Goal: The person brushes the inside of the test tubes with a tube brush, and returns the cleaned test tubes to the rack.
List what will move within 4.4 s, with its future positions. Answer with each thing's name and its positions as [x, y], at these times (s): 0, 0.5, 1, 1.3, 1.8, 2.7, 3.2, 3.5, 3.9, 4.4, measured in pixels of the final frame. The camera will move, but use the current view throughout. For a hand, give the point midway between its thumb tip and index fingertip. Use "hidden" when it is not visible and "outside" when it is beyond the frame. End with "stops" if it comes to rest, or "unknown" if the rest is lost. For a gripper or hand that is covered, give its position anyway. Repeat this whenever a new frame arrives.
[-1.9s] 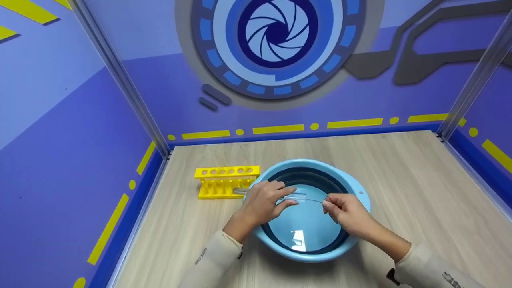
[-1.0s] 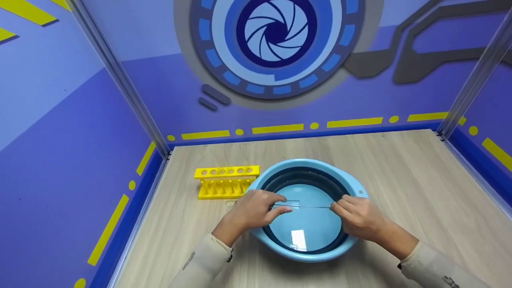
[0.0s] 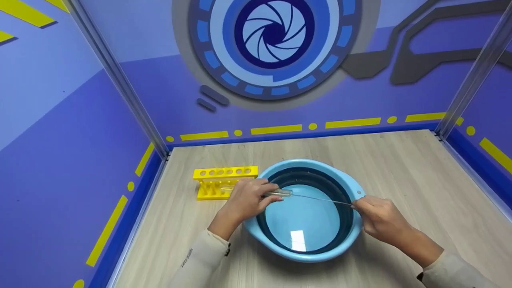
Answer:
wire-handled tube brush: [308, 197] [315, 196] [321, 195] [325, 193] [328, 192] [327, 190] [321, 192] [315, 194] [305, 193] [295, 197]
clear glass test tube: [257, 191] [256, 184] [251, 186] [250, 188] [251, 189] [253, 187] [257, 188] [260, 189] [265, 189] [272, 191]
left hand: [284, 197] [282, 191] [276, 190] [277, 193] [278, 192] [281, 190] [285, 191] [288, 192] [294, 193] [301, 197]
right hand: [355, 209] [360, 214] [369, 213] [372, 204] [378, 200] [374, 207] [366, 209] [359, 212] [349, 213] [328, 212]

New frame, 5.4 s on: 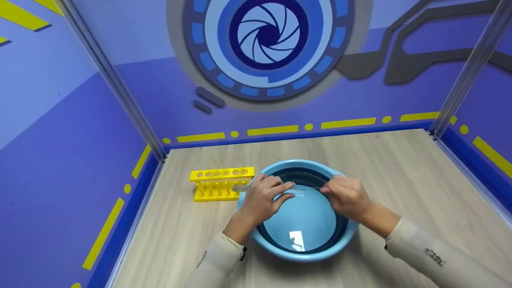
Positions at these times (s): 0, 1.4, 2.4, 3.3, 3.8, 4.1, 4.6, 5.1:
wire-handled tube brush: [288, 186] [284, 189] [293, 202] [311, 202] [330, 209] [329, 207] [325, 202] [323, 204]
clear glass test tube: [270, 190] [263, 183] [255, 196] [237, 196] [226, 196] [225, 198] [225, 195] [214, 177]
left hand: [298, 193] [291, 190] [282, 204] [267, 202] [252, 200] [251, 200] [250, 196] [237, 171]
right hand: [325, 195] [321, 203] [332, 215] [365, 216] [368, 208] [366, 200] [364, 194] [359, 201]

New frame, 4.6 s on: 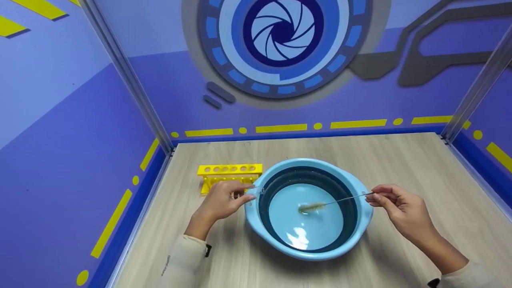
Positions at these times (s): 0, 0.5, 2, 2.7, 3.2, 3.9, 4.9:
wire-handled tube brush: [334, 202] [332, 204] [328, 206] [322, 203] [312, 199] stops
clear glass test tube: [234, 190] [224, 172] [230, 161] [231, 164] [231, 165] [232, 165] hidden
left hand: [258, 193] [247, 167] [245, 147] stops
right hand: [375, 196] [369, 202] [366, 208] [360, 205] [348, 199] [351, 195] [352, 197]

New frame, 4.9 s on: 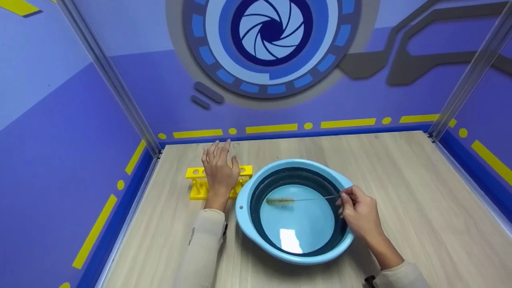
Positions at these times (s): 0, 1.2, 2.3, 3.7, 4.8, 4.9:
wire-handled tube brush: [304, 199] [308, 200] [335, 186] [336, 188] [321, 199] [323, 196]
clear glass test tube: [239, 166] [238, 158] [248, 183] [250, 187] [255, 190] [255, 189]
left hand: [236, 150] [246, 142] [267, 177] [276, 184] [278, 191] [277, 188]
right hand: [343, 198] [349, 198] [389, 197] [392, 199] [380, 202] [380, 200]

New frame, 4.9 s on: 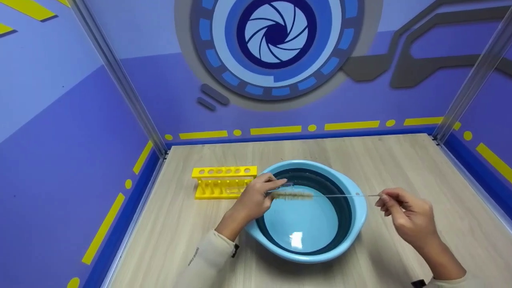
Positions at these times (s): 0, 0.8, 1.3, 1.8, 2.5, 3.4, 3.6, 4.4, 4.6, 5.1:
wire-handled tube brush: [326, 196] [339, 186] [340, 187] [337, 188] [326, 192] [298, 188] [297, 189] [294, 196] [294, 195] [293, 190]
clear glass test tube: [259, 189] [255, 187] [257, 188] [254, 184] [260, 185] [275, 185] [278, 185] [277, 191] [278, 191] [274, 189]
left hand: [281, 188] [280, 183] [283, 186] [280, 183] [289, 188] [304, 189] [307, 190] stops
right hand: [383, 200] [396, 197] [397, 196] [392, 198] [376, 199] [340, 203] [337, 203] [333, 200] [332, 199] [329, 204]

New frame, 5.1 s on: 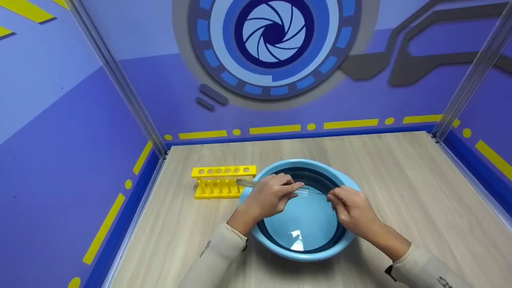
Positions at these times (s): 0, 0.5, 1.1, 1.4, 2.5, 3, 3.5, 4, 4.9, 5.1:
wire-handled tube brush: [291, 189] [292, 192] [290, 183] [291, 189] [302, 194] [313, 190] [318, 189] [319, 187] [293, 189] [290, 188]
clear glass test tube: [273, 188] [273, 192] [270, 181] [272, 189] [256, 187] [251, 184] [244, 179] [243, 176] [265, 184] [267, 186]
left hand: [304, 192] [303, 197] [302, 187] [303, 196] [287, 194] [284, 190] [272, 183] [271, 180] [295, 191] [298, 192]
right hand: [328, 203] [329, 198] [325, 199] [331, 195] [345, 201] [357, 198] [363, 199] [363, 203] [333, 205] [330, 202]

